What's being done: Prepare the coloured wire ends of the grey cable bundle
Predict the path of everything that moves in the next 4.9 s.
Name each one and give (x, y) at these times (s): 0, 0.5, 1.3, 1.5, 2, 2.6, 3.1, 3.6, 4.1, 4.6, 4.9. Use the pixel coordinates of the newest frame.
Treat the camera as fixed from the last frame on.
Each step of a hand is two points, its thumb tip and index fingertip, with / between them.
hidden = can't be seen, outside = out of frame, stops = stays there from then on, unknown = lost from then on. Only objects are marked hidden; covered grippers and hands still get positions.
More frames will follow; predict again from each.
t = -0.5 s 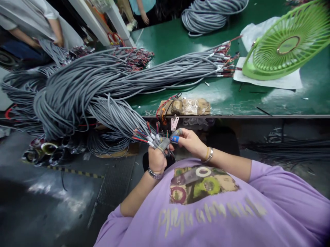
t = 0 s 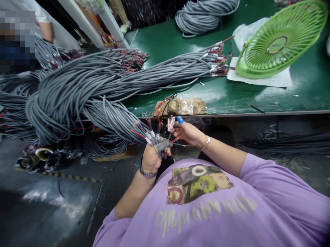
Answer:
left hand: (168, 142)/(167, 147) (169, 139)/(170, 143) (171, 138)/(170, 141) (171, 141)/(170, 145) (171, 137)/(169, 142) (172, 138)/(171, 143) (170, 141)/(169, 146) (170, 137)/(168, 143) stops

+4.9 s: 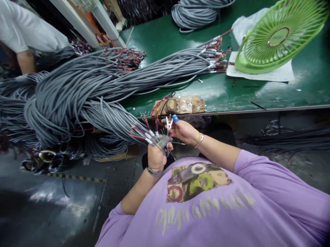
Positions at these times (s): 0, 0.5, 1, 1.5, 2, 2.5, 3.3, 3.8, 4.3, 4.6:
left hand: (168, 137)/(167, 141) (170, 136)/(169, 141) (167, 136)/(167, 140) (169, 135)/(170, 140) (169, 136)/(170, 141) (168, 138)/(168, 142) (170, 137)/(169, 141) (170, 136)/(168, 141) (168, 139)/(168, 145) (172, 142)/(172, 148)
right hand: (171, 114)/(167, 125) (173, 111)/(166, 124) (172, 110)/(164, 122) (171, 111)/(167, 123) (171, 110)/(167, 123) (171, 118)/(169, 124) (169, 113)/(168, 122) (170, 112)/(167, 122) (170, 131)/(170, 135) (168, 139)/(172, 139)

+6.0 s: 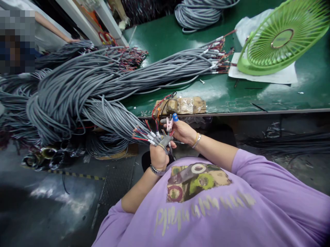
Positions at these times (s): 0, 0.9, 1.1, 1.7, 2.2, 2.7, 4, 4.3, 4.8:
left hand: (169, 137)/(170, 141) (168, 137)/(169, 141) (167, 136)/(168, 140) (168, 137)/(169, 140) (169, 142)/(170, 147) (170, 141)/(172, 146) (173, 144)/(173, 150) (169, 141)/(170, 147) (165, 139)/(166, 145)
right hand: (172, 112)/(168, 125) (171, 115)/(168, 123) (170, 116)/(167, 124) (171, 113)/(168, 123) (168, 133)/(171, 136) (170, 138)/(173, 140) (167, 139)/(172, 140) (166, 137)/(172, 138) (176, 121)/(174, 132)

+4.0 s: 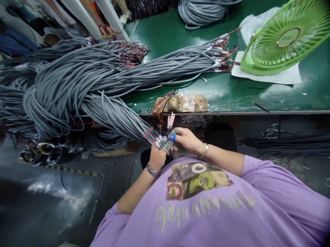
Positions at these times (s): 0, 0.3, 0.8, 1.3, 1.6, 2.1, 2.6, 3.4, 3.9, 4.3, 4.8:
left hand: (173, 142)/(173, 147) (169, 138)/(170, 145) (165, 137)/(166, 143) (170, 134)/(170, 138) (171, 134)/(171, 139) (168, 133)/(169, 138) (170, 134)/(170, 139) (168, 131)/(169, 136) (168, 131)/(169, 136) (169, 135)/(168, 139) (177, 144)/(176, 150)
right hand: (168, 136)/(172, 138) (167, 135)/(172, 136) (177, 119)/(174, 130) (171, 109)/(167, 120) (174, 109)/(168, 121) (171, 114)/(167, 121) (175, 110)/(167, 120) (174, 110)/(168, 122) (172, 109)/(167, 118) (173, 115)/(169, 129) (171, 137)/(173, 138)

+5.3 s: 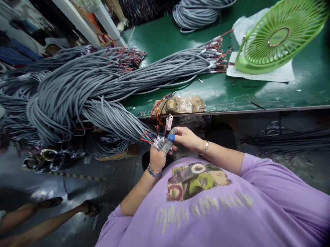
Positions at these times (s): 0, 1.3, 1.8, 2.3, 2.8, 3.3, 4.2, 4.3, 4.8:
left hand: (171, 141)/(172, 146) (171, 135)/(170, 141) (170, 139)/(171, 143) (166, 137)/(167, 141) (168, 135)/(170, 138) (169, 135)/(171, 139) (167, 134)/(168, 137) (167, 134)/(168, 137) (164, 139)/(165, 142)
right hand: (168, 138)/(172, 139) (170, 113)/(166, 123) (170, 130)/(172, 134) (172, 128)/(174, 133) (173, 114)/(171, 126) (172, 110)/(166, 123) (172, 112)/(166, 122) (171, 111)/(166, 121) (180, 114)/(176, 125)

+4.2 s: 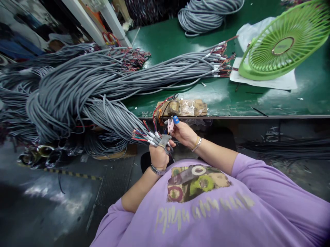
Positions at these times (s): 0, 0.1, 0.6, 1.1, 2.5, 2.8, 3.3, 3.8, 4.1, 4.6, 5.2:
grey cable bundle with coloured wire ends: (120, 119) (120, 119) (120, 120) (115, 127) (115, 124) (119, 125) (116, 127) (117, 129) (121, 127) (119, 127) (119, 123)
left hand: (168, 136)/(169, 139) (169, 136)/(169, 139) (165, 141)/(166, 144) (159, 145)/(161, 141) (165, 148)/(173, 151) (165, 151)/(170, 154) (154, 173)/(161, 166) (148, 159)/(157, 156) (175, 151)/(177, 151) (168, 150)/(171, 154) (165, 145)/(164, 148)
right hand: (174, 114)/(167, 124) (173, 113)/(168, 123) (182, 117)/(177, 127) (199, 127)/(199, 131) (175, 154)/(173, 149) (166, 153)/(165, 147) (189, 146)/(190, 150) (183, 154)/(185, 155) (174, 150)/(178, 146) (162, 147)/(170, 147) (166, 148)/(172, 148)

